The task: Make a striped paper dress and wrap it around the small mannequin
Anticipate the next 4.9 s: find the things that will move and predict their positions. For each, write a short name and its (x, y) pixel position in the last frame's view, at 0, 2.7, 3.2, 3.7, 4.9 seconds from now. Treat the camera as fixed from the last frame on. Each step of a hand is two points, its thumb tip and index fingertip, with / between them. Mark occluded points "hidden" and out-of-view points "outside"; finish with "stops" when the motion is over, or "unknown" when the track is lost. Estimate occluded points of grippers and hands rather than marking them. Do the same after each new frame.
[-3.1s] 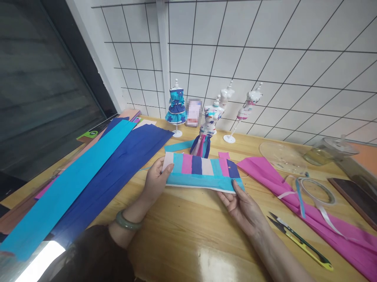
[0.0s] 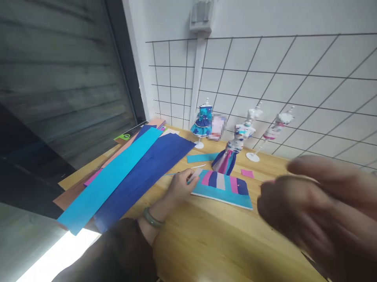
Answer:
striped paper panel with turquoise border: (223, 189) (275, 244) (275, 243) (279, 243) (270, 233)
right hand: (282, 201)/(270, 173) (253, 203)/(242, 199) (252, 201)/(241, 200) (253, 201)/(243, 198) (254, 210)/(243, 198)

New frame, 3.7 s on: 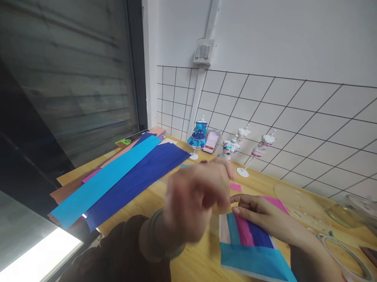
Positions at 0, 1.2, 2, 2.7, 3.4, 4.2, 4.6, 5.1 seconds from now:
striped paper panel with turquoise border: (252, 248) (247, 237) (248, 233) (243, 227) (244, 218) (234, 210) (240, 200) (249, 188)
small mannequin with striped skirt: (229, 150) (225, 164) (221, 178) (217, 176) stops
left hand: (194, 162)/(220, 181) (231, 163)/(226, 148) (232, 174)/(236, 165) (227, 175)/(228, 154) (230, 194)/(215, 192) (213, 180)/(205, 184) (213, 171)/(206, 175) (213, 167)/(209, 171)
right hand: (233, 208)/(226, 207) (233, 216)/(226, 206) (243, 218)/(231, 204) (241, 204)/(232, 196) (247, 199)/(241, 188) (235, 206)/(232, 209) (250, 193)/(251, 204) (265, 180)/(263, 182)

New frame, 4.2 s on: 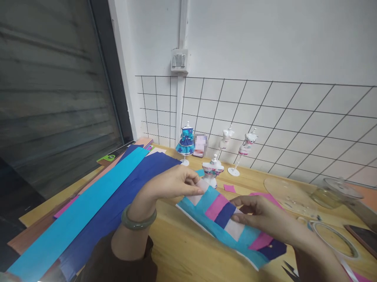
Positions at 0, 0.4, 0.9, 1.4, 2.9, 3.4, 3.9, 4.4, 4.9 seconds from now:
striped paper panel with turquoise border: (230, 223) (234, 211) (241, 196) (240, 193) (226, 242) (221, 262) stops
roll of white double-sided tape: (333, 239) (333, 239) (333, 239) (333, 239) (333, 239) (333, 239) (333, 239) (334, 234) (368, 229)
long white tape backing strip: (349, 271) (349, 271) (349, 271) (349, 271) (349, 271) (349, 271) (349, 271) outside outside
left hand: (205, 192)/(197, 196) (204, 182)/(197, 187) (203, 176)/(200, 181) unknown
right hand: (231, 215)/(229, 217) (243, 199)/(247, 209) (255, 182)/(254, 183) (254, 183)/(254, 182) (232, 226)/(226, 221) (238, 212)/(231, 205) (281, 204)/(282, 210) (331, 241)/(332, 233) (366, 225)/(366, 232)

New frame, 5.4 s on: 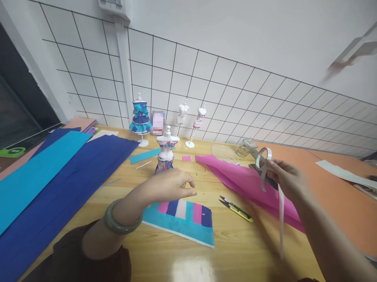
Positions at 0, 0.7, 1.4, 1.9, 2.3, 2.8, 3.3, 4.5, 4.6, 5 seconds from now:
roll of white double-sided tape: (263, 167) (270, 173) (301, 179) (303, 178) (334, 198) (269, 167) (240, 158) (231, 167) (231, 169) (230, 173)
large pink crepe paper sheet: (250, 186) (267, 216) (280, 213) (273, 210) stops
long white tape backing strip: (282, 230) (281, 244) (272, 248) (280, 276) (259, 216) (215, 185) stops
left hand: (198, 193)/(195, 193) (250, 188)/(253, 190) (246, 184)/(250, 183) (264, 234)/(266, 238) (239, 196)/(238, 202) (228, 188)/(225, 180) (214, 187)/(209, 179) (206, 183)/(210, 185) (205, 183)/(209, 185) (208, 186)/(215, 183)

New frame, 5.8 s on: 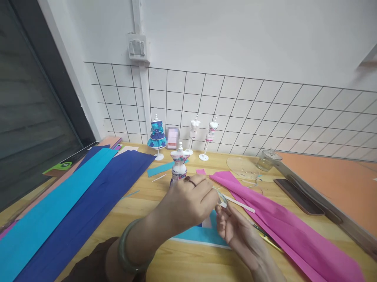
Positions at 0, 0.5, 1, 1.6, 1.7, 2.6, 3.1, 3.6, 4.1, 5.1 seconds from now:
roll of white double-sided tape: (221, 199) (194, 243) (184, 236) (188, 233) (189, 230) (211, 155) stops
left hand: (209, 191)/(208, 199) (200, 198)/(193, 208) (190, 191)/(182, 203) (189, 197)/(182, 207) (189, 194)/(182, 203) (172, 162)/(171, 168) (174, 159)/(171, 165) (179, 158)/(177, 163) stops
right hand: (225, 204)/(223, 205) (214, 210)/(218, 232) (196, 210)/(188, 203) (186, 218)/(183, 214) (187, 217)/(185, 219) (199, 161)/(207, 170) (197, 160)/(208, 168) (200, 158)/(208, 166) stops

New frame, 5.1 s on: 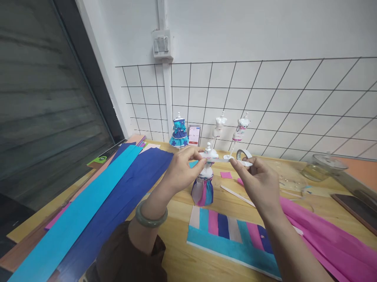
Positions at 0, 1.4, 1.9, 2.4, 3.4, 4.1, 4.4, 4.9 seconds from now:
small mannequin with striped skirt: (204, 175) (204, 175) (204, 175) (204, 175) (206, 174) (209, 181) (212, 189) (221, 210)
roll of white double-sided tape: (244, 157) (242, 159) (243, 158) (244, 158) (241, 159) (242, 159) (239, 158) (229, 170)
left hand: (206, 160)/(203, 164) (204, 161)/(202, 164) (204, 161)/(202, 165) (205, 161)/(203, 164) (210, 159)/(198, 155) (209, 159)/(193, 153) (210, 164)/(193, 156) (212, 169)/(198, 159)
right hand: (232, 160)/(242, 173) (232, 159)/(241, 172) (232, 160)/(243, 173) (234, 158)/(241, 170) (232, 159)/(239, 172) (234, 160)/(239, 173) (232, 162)/(237, 174) (230, 168)/(234, 180)

